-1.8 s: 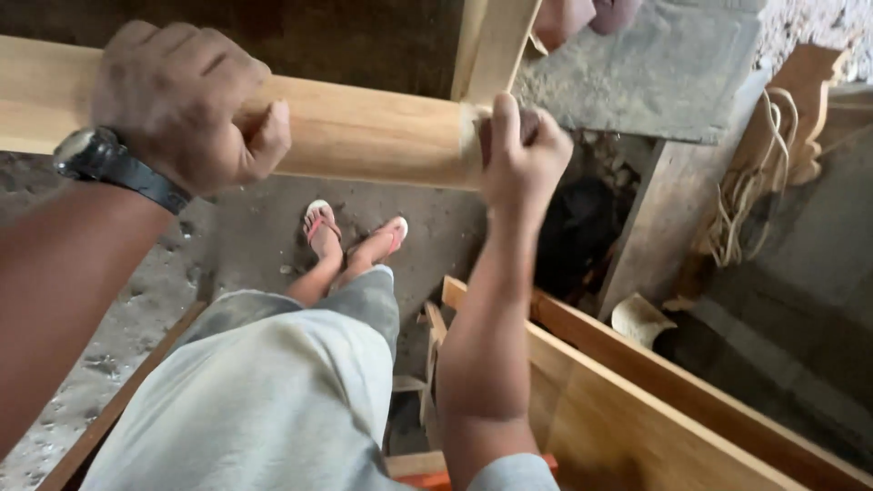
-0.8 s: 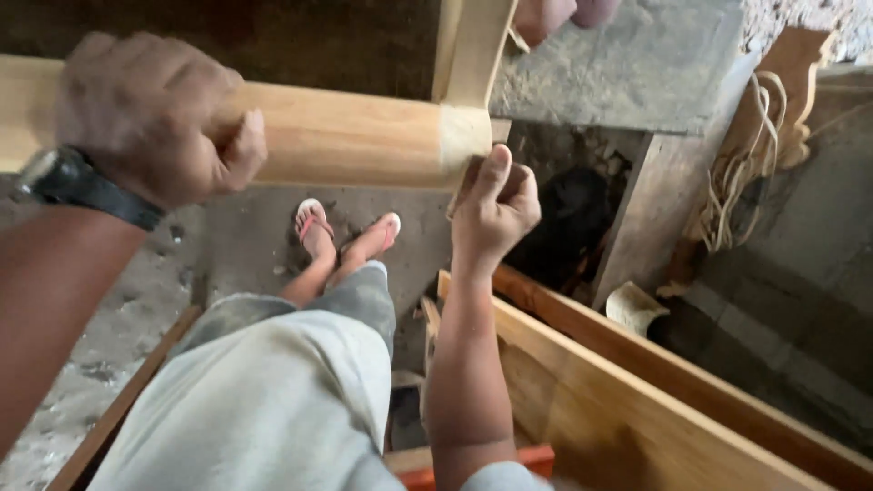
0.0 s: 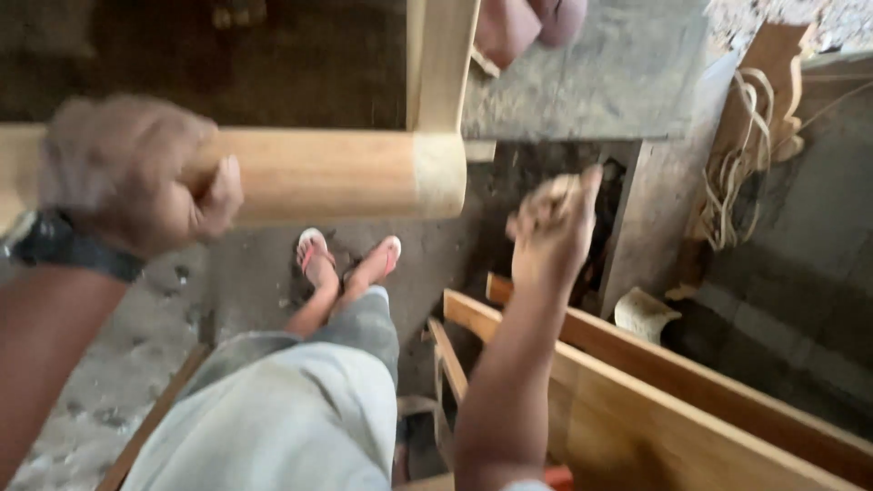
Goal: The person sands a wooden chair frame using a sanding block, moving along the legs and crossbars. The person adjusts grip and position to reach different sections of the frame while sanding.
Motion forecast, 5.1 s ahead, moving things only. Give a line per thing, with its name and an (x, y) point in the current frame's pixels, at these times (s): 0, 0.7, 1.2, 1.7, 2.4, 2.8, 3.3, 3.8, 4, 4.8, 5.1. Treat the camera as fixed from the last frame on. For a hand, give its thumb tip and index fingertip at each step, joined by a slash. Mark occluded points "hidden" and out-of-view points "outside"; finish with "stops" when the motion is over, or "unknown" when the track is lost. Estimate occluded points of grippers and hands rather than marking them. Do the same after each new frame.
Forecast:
small folded brown sandpaper: (546, 207) (488, 203) (490, 149) (486, 179) (483, 159) (474, 190) (470, 198) (469, 217) (441, 211) (420, 213) (432, 183)
right hand: (589, 174)/(551, 201) (458, 182)/(468, 195) (463, 140)/(469, 154) (460, 158)/(483, 203) (457, 138)/(485, 190) (451, 164)/(468, 201) (442, 177)/(471, 216) (470, 209)/(477, 241) (432, 191)/(450, 241) (427, 181)/(439, 234) (440, 164)/(449, 228)

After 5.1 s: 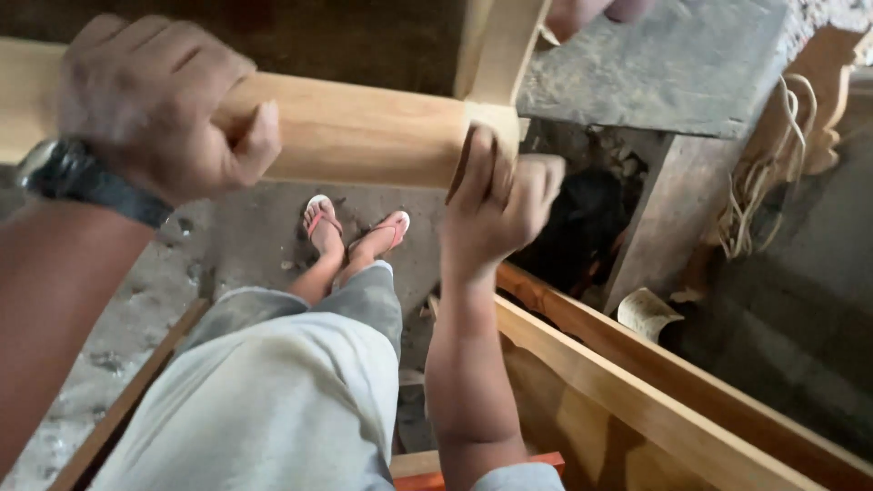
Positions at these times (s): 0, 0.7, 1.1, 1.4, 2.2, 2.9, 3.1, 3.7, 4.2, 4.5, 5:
small folded brown sandpaper: (480, 161) (492, 211) (467, 215) (501, 184) (505, 210) (530, 233) (530, 208) (366, 128) (291, 104) (328, 105) (373, 221)
left hand: (261, 112)/(236, 93) (259, 112)/(234, 91) (258, 113)/(237, 84) (257, 102)/(228, 81) (259, 103)/(235, 81) (261, 109)/(236, 94) (258, 100)/(230, 92) (220, 67)/(219, 77) (212, 30)/(208, 40) (197, 24)/(199, 28) (403, 298)/(369, 202)
right hand: (491, 141)/(493, 211) (510, 213)/(500, 234) (466, 198)/(457, 207) (521, 186)/(497, 195) (543, 221)/(507, 210) (548, 237)/(543, 221) (507, 245)/(529, 209) (320, 171)/(331, 141) (292, 175)/(257, 100) (322, 154)/(288, 99) (360, 205)/(366, 244)

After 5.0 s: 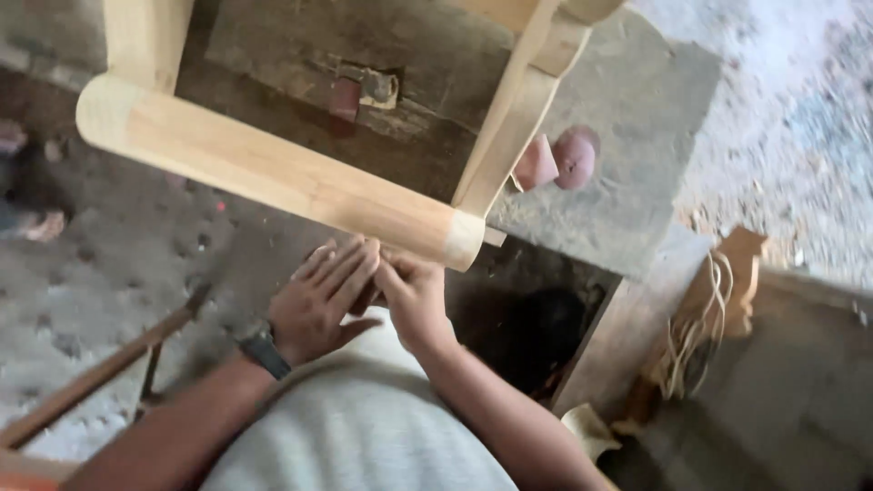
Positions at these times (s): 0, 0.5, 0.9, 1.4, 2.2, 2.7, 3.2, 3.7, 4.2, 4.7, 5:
small folded brown sandpaper: (378, 270) hidden hidden hidden (403, 248) hidden hidden hidden hidden hidden (408, 245)
left hand: (382, 323)/(380, 257) (417, 254)/(411, 232) (433, 267)/(428, 235) (396, 250)/(393, 222) (422, 259)/(423, 229) (347, 217)/(344, 196) (340, 213)/(341, 187) (406, 228)/(408, 212) (288, 189)/(284, 154) (350, 201)/(345, 180) (449, 252)/(445, 229)
right hand: (373, 259)/(369, 284) (603, 210)/(596, 206) (602, 215)/(615, 209) (596, 215)/(612, 209) stops

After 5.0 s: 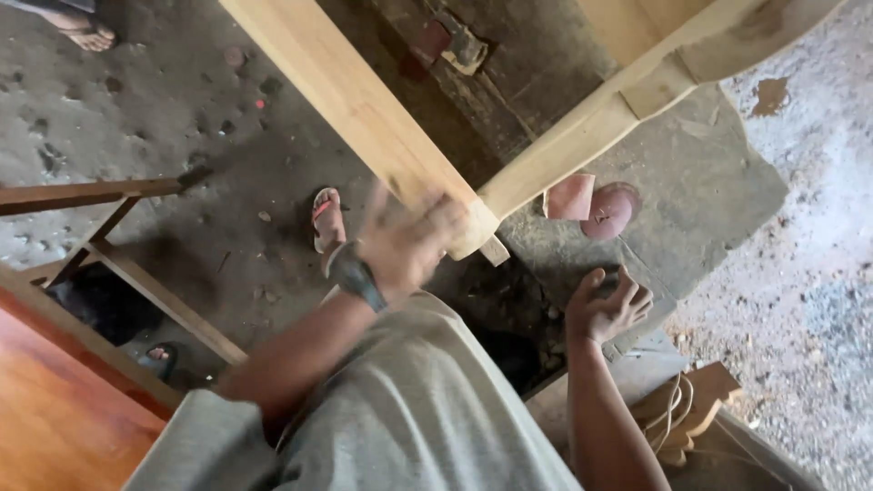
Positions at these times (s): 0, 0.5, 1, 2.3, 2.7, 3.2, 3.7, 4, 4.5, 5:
small folded brown sandpaper: (416, 195) (358, 116) hidden hidden hidden (367, 116) (432, 197) (430, 199) (427, 203) hidden
left hand: (451, 222)/(459, 199) (407, 179)/(412, 145) (451, 223)/(433, 175) (412, 205)/(429, 179) (398, 179)/(423, 158) (385, 159)/(394, 119) (391, 219)/(452, 232) (390, 194)/(432, 177) (437, 238)/(444, 183) (390, 203)/(426, 167)

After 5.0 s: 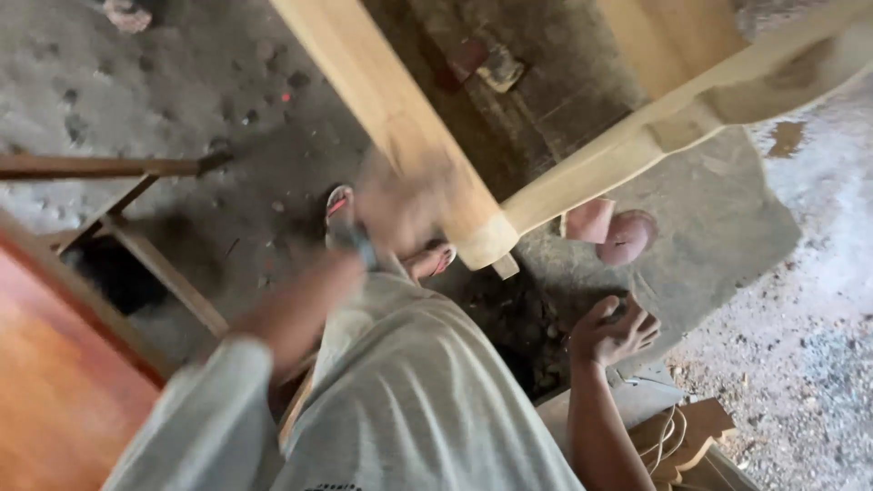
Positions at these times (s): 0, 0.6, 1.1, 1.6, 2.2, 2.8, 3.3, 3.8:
small folded brown sandpaper: hidden hidden (451, 219) hidden hidden hidden hidden (347, 49)
left hand: (416, 204)/(457, 174) (413, 168)/(420, 136) (450, 236)/(466, 211) (425, 204)/(439, 175) (422, 194)/(422, 158) (443, 219)/(454, 189) (390, 122)/(396, 100) (359, 106)/(376, 53)
right hand: (619, 298)/(628, 295) (611, 297)/(628, 296) (614, 297)/(629, 295) (615, 296)/(629, 295) (614, 298)/(627, 298) (612, 296)/(628, 296) (612, 295)/(629, 296) (639, 288)/(650, 289)

